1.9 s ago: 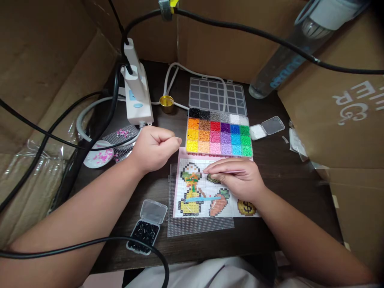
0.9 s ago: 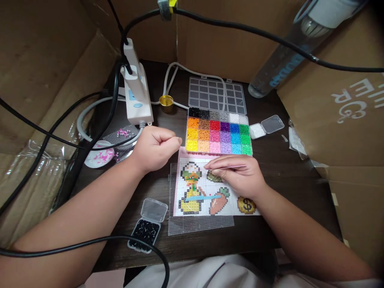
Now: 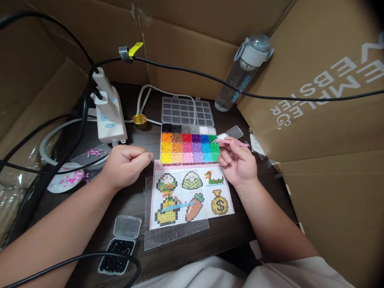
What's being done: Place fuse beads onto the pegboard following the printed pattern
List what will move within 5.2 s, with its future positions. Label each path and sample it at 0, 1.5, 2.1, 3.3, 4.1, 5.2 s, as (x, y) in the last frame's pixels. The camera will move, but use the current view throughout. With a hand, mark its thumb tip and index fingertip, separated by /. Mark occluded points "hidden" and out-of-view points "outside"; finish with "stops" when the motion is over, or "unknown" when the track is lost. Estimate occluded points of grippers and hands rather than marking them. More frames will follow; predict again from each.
pink tweezers: (230, 142) (200, 138) (182, 148) (183, 149) (242, 148) (195, 179)
left hand: (152, 155)/(137, 171) (147, 157)/(125, 166) (147, 158)/(127, 166) (147, 158)/(127, 167) (152, 154)/(140, 170) (152, 157)/(139, 172)
right hand: (231, 140)/(224, 140) (190, 139)/(184, 138) (176, 150)/(170, 149) (177, 148)/(172, 149) (236, 146)/(230, 146) (186, 180)/(179, 183)

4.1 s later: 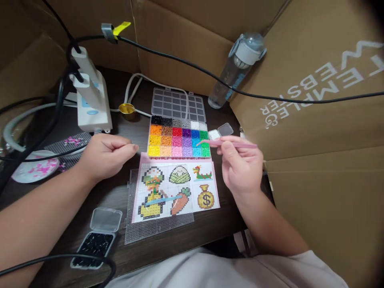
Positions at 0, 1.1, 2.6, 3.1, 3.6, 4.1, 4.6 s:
pink tweezers: (228, 143) (181, 174) (180, 174) (180, 174) (217, 146) (209, 150) (207, 150)
left hand: (137, 146)/(123, 162) (137, 149)/(122, 164) (138, 149)/(121, 164) (137, 150)/(119, 164) (137, 150)/(120, 163) (133, 157)/(110, 156) (134, 155)/(110, 157)
right hand: (222, 141)/(217, 141) (172, 174)/(165, 177) (171, 176)/(163, 178) (172, 175)/(165, 176) (214, 143)/(213, 143) (203, 148)/(202, 149) (202, 148)/(199, 150)

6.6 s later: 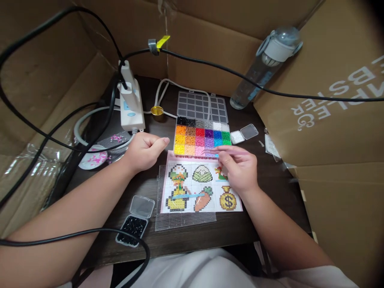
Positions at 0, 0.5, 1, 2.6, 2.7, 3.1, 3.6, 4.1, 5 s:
pink tweezers: (222, 152) (204, 169) (203, 171) (234, 146) (220, 152) (202, 170) stops
right hand: (218, 153)/(215, 152) (194, 171)/(188, 170) (193, 172)/(188, 171) (227, 143)/(223, 141) (213, 153)/(209, 151) (192, 171)/(186, 171) stops

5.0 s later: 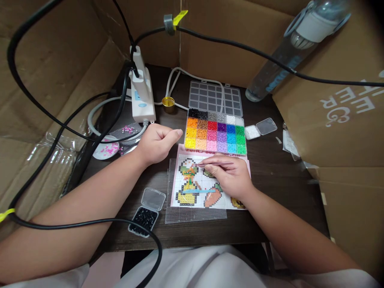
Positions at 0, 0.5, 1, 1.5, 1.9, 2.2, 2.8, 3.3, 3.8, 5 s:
pink tweezers: (215, 164) (226, 153) (259, 138) (257, 141) (257, 139) (257, 140) (264, 125) (255, 132) (259, 134) (211, 141)
right hand: (204, 164)/(200, 165) (224, 151)/(221, 151) (261, 135)/(256, 134) (256, 138)/(252, 135) (256, 135)/(254, 135) (251, 137)/(253, 134) (257, 123)/(255, 119) (249, 129)/(246, 127) (250, 129)/(249, 127) (201, 139)/(196, 137)

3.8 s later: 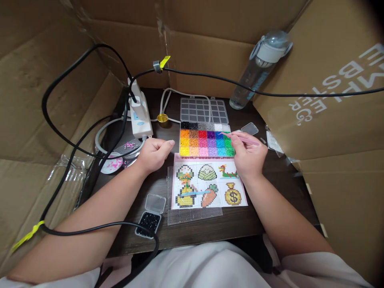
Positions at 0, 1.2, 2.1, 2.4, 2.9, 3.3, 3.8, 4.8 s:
pink tweezers: (239, 138) (200, 149) (202, 147) (203, 147) (203, 147) (201, 147) (203, 147) (243, 152)
right hand: (232, 136)/(231, 134) (192, 147)/(188, 147) (194, 146)/(190, 145) (195, 146)/(191, 145) (194, 147)/(191, 146) (194, 147)/(190, 146) (195, 146)/(192, 145) (238, 150)/(236, 148)

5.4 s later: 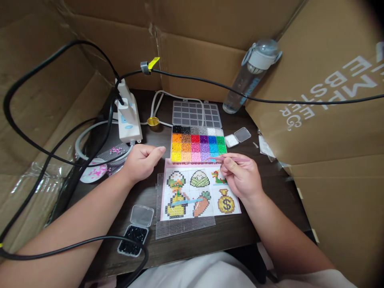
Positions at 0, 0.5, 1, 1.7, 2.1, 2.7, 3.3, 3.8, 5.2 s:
pink tweezers: (229, 160) (230, 158) (234, 155) (230, 158) (228, 158) (230, 158) (229, 158) (218, 166) (200, 177)
left hand: (163, 150)/(147, 163) (164, 150)/(147, 163) (164, 151)/(147, 164) (162, 158)/(147, 162) (161, 161)/(146, 161) (160, 160)/(146, 160) (161, 160)/(147, 161) stops
right hand: (224, 159)/(223, 157) (225, 156)/(224, 155) (230, 153)/(229, 152) (224, 156)/(224, 155) (222, 157)/(222, 155) (223, 156)/(224, 155) (223, 156)/(223, 155) (210, 165)/(208, 164) (192, 179)/(188, 179)

